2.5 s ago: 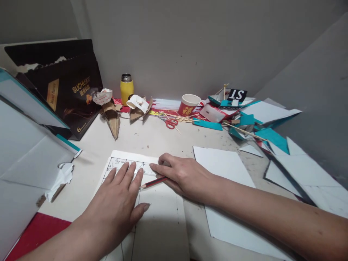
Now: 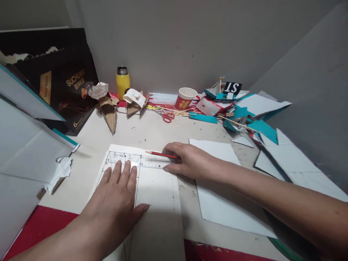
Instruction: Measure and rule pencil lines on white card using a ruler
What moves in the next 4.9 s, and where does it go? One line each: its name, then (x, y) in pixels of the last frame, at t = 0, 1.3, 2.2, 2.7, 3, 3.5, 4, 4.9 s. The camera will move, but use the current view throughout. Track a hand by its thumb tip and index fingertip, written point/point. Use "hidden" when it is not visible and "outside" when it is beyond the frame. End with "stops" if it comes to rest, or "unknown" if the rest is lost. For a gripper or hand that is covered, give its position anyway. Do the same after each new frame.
clear plastic ruler: (145, 161) (144, 158) (141, 210) (162, 164) (169, 164) (169, 165) (169, 166) (174, 170)
red pencil: (163, 154) (172, 144) (177, 135) (245, 119) (272, 127) (282, 140) (259, 146) (266, 155)
left hand: (139, 201)/(134, 169) (132, 165)/(129, 177) (148, 195)/(140, 213) (135, 177)/(135, 178) (130, 168)/(131, 166) (127, 166)/(128, 162) (124, 165)/(127, 157) (127, 174)/(132, 157)
right hand: (166, 167)/(165, 158) (166, 171)/(173, 163) (154, 154)/(153, 146) (202, 133)/(204, 136) (219, 142)/(220, 147) (227, 154)/(231, 163) (219, 157)/(222, 166) (228, 163)/(224, 166)

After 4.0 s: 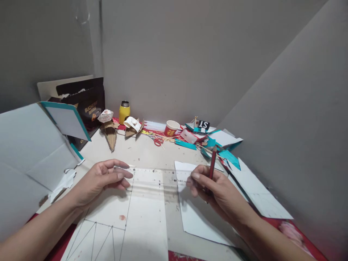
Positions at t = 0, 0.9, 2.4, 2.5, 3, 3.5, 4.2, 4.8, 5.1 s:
clear plastic ruler: (159, 177) (162, 180) (157, 179) (158, 176) (157, 180) (158, 184) (136, 190) (125, 185) (137, 186)
red pencil: (212, 165) (219, 172) (218, 176) (220, 174) (230, 173) (233, 176) (178, 162) (158, 189) (158, 205)
left hand: (127, 173)/(128, 168) (130, 178)/(132, 168) (125, 171)/(126, 165) (126, 175)/(126, 170) (121, 184)/(132, 173) (121, 190)/(131, 181) (138, 197)/(136, 200) (121, 165)/(119, 175) (124, 170)/(125, 177)
right hand: (190, 171)/(195, 180) (198, 177)/(198, 181) (200, 180)/(189, 184) (202, 178)/(191, 178) (197, 180)/(192, 166) (197, 177)/(190, 166) (151, 171)/(149, 164) (137, 207)/(134, 202) (154, 210)/(147, 182)

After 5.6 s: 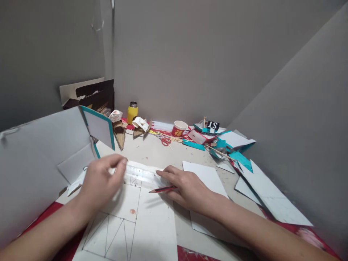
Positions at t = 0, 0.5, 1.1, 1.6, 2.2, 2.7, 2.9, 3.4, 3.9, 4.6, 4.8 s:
clear plastic ruler: (146, 176) (142, 176) (138, 176) (135, 184) (143, 182) (146, 179) (146, 177) (149, 177) stops
red pencil: (163, 190) (150, 182) (149, 179) (148, 196) (158, 191) (160, 188) (161, 190) (174, 243) (174, 211) (170, 198) (172, 197)
opened white and teal cardboard box: (48, 161) (80, 179) (6, 161) outside (6, 194) (80, 150) stops
left hand: (126, 161)/(128, 164) (136, 193)/(133, 178) (103, 140)/(99, 142) (88, 133)/(87, 110) (80, 114)/(75, 96) (112, 144)/(110, 119) (129, 178)/(124, 155) (142, 204)/(142, 178) (148, 206)/(142, 178) stops
right hand: (169, 189)/(157, 176) (154, 182)/(151, 179) (152, 183)/(146, 176) (155, 196)/(140, 184) (166, 192)/(153, 182) (165, 187)/(156, 180) (163, 190)/(156, 179) (171, 226)/(157, 206) (172, 197)/(163, 188) (172, 185)/(164, 178) (172, 184)/(165, 178)

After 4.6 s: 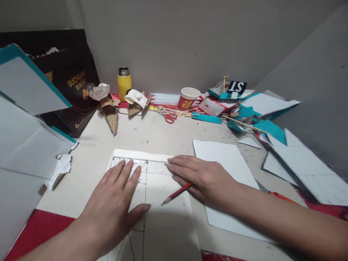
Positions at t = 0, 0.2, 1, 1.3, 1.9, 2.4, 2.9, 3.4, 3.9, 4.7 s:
clear plastic ruler: (148, 166) (150, 165) (149, 166) (149, 166) (149, 166) (148, 168) (147, 167) (147, 168) (149, 168) (241, 140)
left hand: (148, 204)/(141, 169) (149, 205)/(142, 169) (145, 206)/(144, 172) (145, 205)/(144, 171) (144, 205)/(144, 172) (145, 206)/(143, 172) (145, 207)/(143, 172) (145, 207)/(143, 172) (144, 208)/(143, 172) (193, 229)/(184, 179)
right hand: (179, 176)/(168, 167) (180, 175)/(169, 167) (182, 176)/(169, 169) (181, 175)/(169, 168) (179, 177)/(169, 170) (178, 176)/(167, 171) (177, 176)/(166, 170) (177, 177)/(166, 170) (179, 177)/(167, 169) (298, 164)/(272, 150)

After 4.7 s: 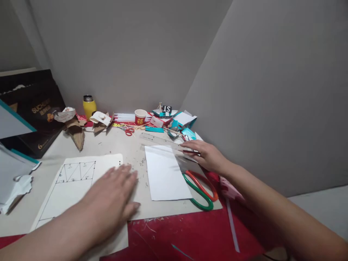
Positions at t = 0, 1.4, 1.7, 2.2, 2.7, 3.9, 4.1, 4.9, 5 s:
clear plastic ruler: (166, 144) (180, 154) (177, 148) (184, 141) (159, 167) stops
red pencil: hidden (204, 164) (196, 159) (203, 148) (183, 181) (178, 177) stops
blank white card rectangle: (165, 173) (154, 163) (146, 177) (153, 183) (156, 188) stops
left hand: (136, 202)/(134, 174) (150, 148)/(148, 151) (137, 160)/(137, 163) (144, 167)/(143, 166) (137, 179)/(140, 166) (142, 191)/(147, 177) stops
right hand: (188, 152)/(179, 147) (188, 167)/(179, 163) (181, 161)/(176, 158) (189, 153)/(183, 150) (185, 176)/(173, 169) (182, 168)/(170, 166) stops

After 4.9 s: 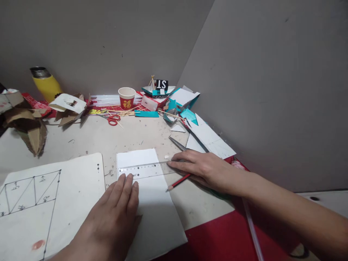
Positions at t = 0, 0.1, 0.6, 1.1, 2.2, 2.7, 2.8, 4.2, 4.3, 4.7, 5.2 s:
red pencil: (179, 181) (180, 182) (179, 180) (180, 180) (179, 179) (179, 178) (179, 178) (181, 163) (184, 168) (183, 173) (184, 174)
left hand: (132, 207)/(136, 186) (131, 208)/(136, 186) (131, 209)/(138, 186) (133, 208)/(142, 182) stops
right hand: (185, 169)/(168, 165) (185, 168)/(168, 165) (185, 168)/(168, 164) (185, 168)/(168, 165) (185, 167)/(169, 164) (185, 167)/(170, 164) (185, 168)/(170, 164) (184, 188)/(158, 142) (184, 203)/(165, 147) (179, 203)/(169, 152) (184, 206)/(171, 151)

